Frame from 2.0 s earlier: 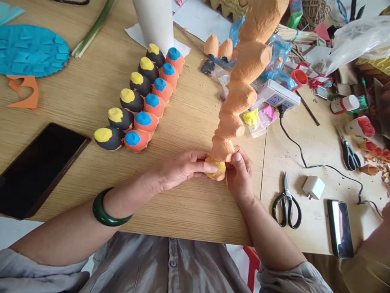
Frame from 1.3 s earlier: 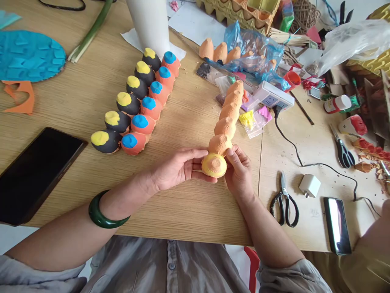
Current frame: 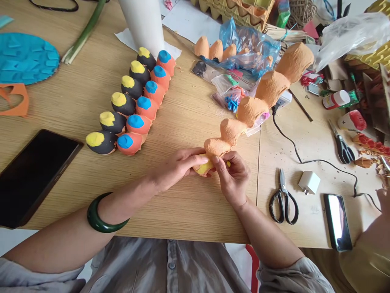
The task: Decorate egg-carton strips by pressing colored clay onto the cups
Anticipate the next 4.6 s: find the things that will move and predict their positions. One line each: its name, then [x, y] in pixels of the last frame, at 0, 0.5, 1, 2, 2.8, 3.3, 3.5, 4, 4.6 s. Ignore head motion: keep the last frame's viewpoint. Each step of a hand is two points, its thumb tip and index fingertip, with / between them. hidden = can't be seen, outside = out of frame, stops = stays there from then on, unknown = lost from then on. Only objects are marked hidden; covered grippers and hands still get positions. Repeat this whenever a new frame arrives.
plain orange egg-carton strip with one yellow cup: [250, 112] [252, 109] [238, 113] [207, 110] [206, 107] [210, 112] stops
small piece of yellow clay: [229, 164] [224, 169] [223, 161] [221, 146] [220, 146] [220, 146] [220, 148] [221, 144] [212, 157]
left hand: [212, 158]/[219, 161] [216, 174]/[217, 160] [211, 169]/[217, 164] [210, 148]/[207, 149] [206, 144]/[202, 150] unknown
right hand: [214, 156]/[217, 166] [209, 163]/[211, 173] [215, 155]/[216, 164] [219, 147]/[218, 141] [220, 146]/[216, 151] [218, 145]/[217, 143] [217, 146]/[218, 145] [221, 144]/[215, 147] [212, 157]/[207, 165]

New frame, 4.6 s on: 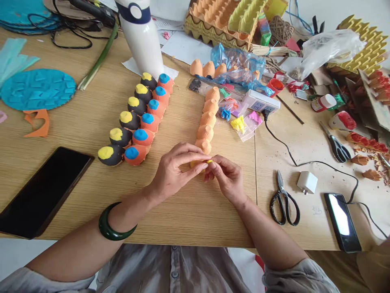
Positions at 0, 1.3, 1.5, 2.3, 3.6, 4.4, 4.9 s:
left hand: [206, 162]/[211, 158] [210, 166]/[211, 158] [207, 163]/[208, 166] [209, 166]/[211, 158] [204, 153]/[201, 153] [196, 148]/[194, 152] [204, 158]/[199, 156]
right hand: [209, 162]/[206, 170] [210, 161]/[207, 172] [211, 161]/[207, 170] [210, 161]/[207, 173] [217, 156]/[215, 159] [213, 155]/[212, 160] [215, 152]/[214, 156]

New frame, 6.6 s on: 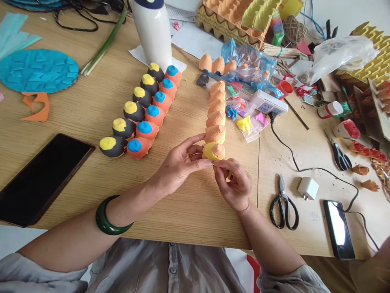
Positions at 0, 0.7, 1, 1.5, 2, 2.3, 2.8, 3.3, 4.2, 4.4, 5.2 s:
plain orange egg-carton strip with one yellow cup: [216, 119] [225, 125] [239, 139] [247, 137] [252, 139] [257, 138] [261, 138] [263, 137] [260, 138] [259, 138] [260, 134]
left hand: [213, 161]/[212, 135] [213, 167]/[213, 136] [216, 174]/[222, 151] [216, 176]/[223, 152] [218, 171]/[220, 150] [220, 171]/[220, 152] [219, 170]/[216, 153] [218, 166]/[215, 153] [220, 173]/[220, 151] [218, 168]/[218, 153] [218, 172]/[221, 153]
right hand: [215, 167]/[212, 166] [233, 150]/[222, 160] [241, 149]/[229, 161] [240, 151]/[239, 162] [234, 151]/[235, 159] [233, 152]/[233, 162] [227, 155]/[230, 167] [224, 157]/[228, 169] [225, 155]/[228, 165] stops

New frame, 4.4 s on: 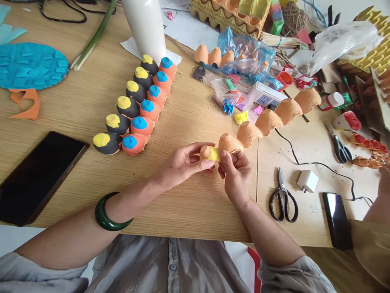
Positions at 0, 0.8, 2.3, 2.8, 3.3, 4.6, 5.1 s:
plain orange egg-carton strip with one yellow cup: [257, 129] [258, 126] [242, 129] [238, 131] [240, 130] [246, 123] [235, 112]
left hand: [216, 162]/[216, 147] [216, 166]/[219, 147] [216, 169]/[216, 150] [214, 168]/[216, 150] [214, 164]/[216, 142] [213, 158]/[216, 156] [219, 164]/[215, 165]
right hand: [222, 149]/[225, 160] [225, 149]/[227, 160] [227, 146]/[230, 159] [227, 145]/[228, 158] [230, 143]/[231, 157] [239, 143]/[235, 152] [231, 141]/[219, 147]

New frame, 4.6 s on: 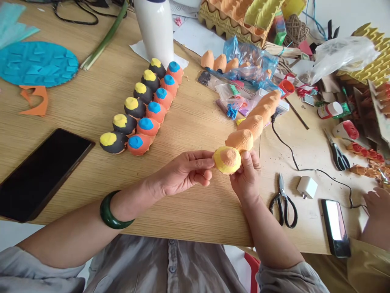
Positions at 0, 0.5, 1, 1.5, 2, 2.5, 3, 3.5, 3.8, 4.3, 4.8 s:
plain orange egg-carton strip with one yellow cup: [251, 129] [241, 118] [246, 114] [244, 116] [241, 116] [216, 119] [213, 116] [210, 118] stops
small piece of yellow clay: hidden hidden hidden hidden hidden hidden [230, 150] [225, 149] [221, 149] [217, 162] [216, 158]
left hand: [217, 162]/[220, 159] [224, 168]/[219, 168] [224, 167]/[222, 172] [223, 172]/[225, 169] [219, 171]/[222, 172] [217, 153]/[217, 157] [214, 155]/[215, 157] [205, 160]/[202, 163] [196, 152]/[195, 157] [215, 161]/[216, 161] [215, 159]/[216, 158]
right hand: [243, 148]/[238, 156] [235, 146]/[222, 151] [232, 149]/[222, 146] [234, 147]/[223, 148] [229, 150]/[220, 148] [232, 154]/[232, 146] [232, 145]/[229, 145] [220, 149]/[219, 153] [223, 150]/[221, 146] [219, 158]/[214, 146] [217, 158]/[214, 167]

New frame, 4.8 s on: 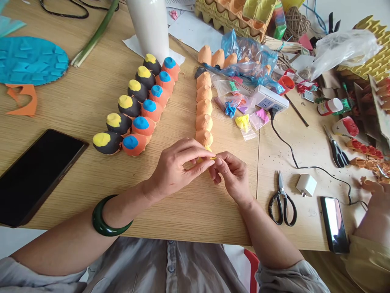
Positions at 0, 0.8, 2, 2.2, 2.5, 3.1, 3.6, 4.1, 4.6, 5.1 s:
plain orange egg-carton strip with one yellow cup: [204, 114] [204, 114] [204, 114] [204, 114] [204, 114] [204, 114] [207, 115] [217, 115] stops
small piece of yellow clay: [214, 158] [214, 162] [225, 163] [226, 164] [226, 166] [216, 156] [218, 152] [229, 164] [216, 155] [232, 167]
left hand: [213, 159]/[214, 158] [214, 161]/[213, 162] [212, 155]/[209, 162] [213, 159]/[210, 166] [213, 158]/[208, 169] [192, 144]/[184, 156] [205, 152]/[200, 159] [213, 153]/[212, 158] [213, 162]/[211, 165] [217, 156]/[213, 157]
right hand: [215, 157]/[212, 167] [215, 156]/[211, 169] [213, 160]/[211, 154] [210, 163]/[211, 160] [209, 165]/[210, 162] [218, 151]/[217, 161] [220, 148]/[220, 160] [215, 155]/[216, 156] [219, 152]/[216, 156] [218, 160]/[217, 160]

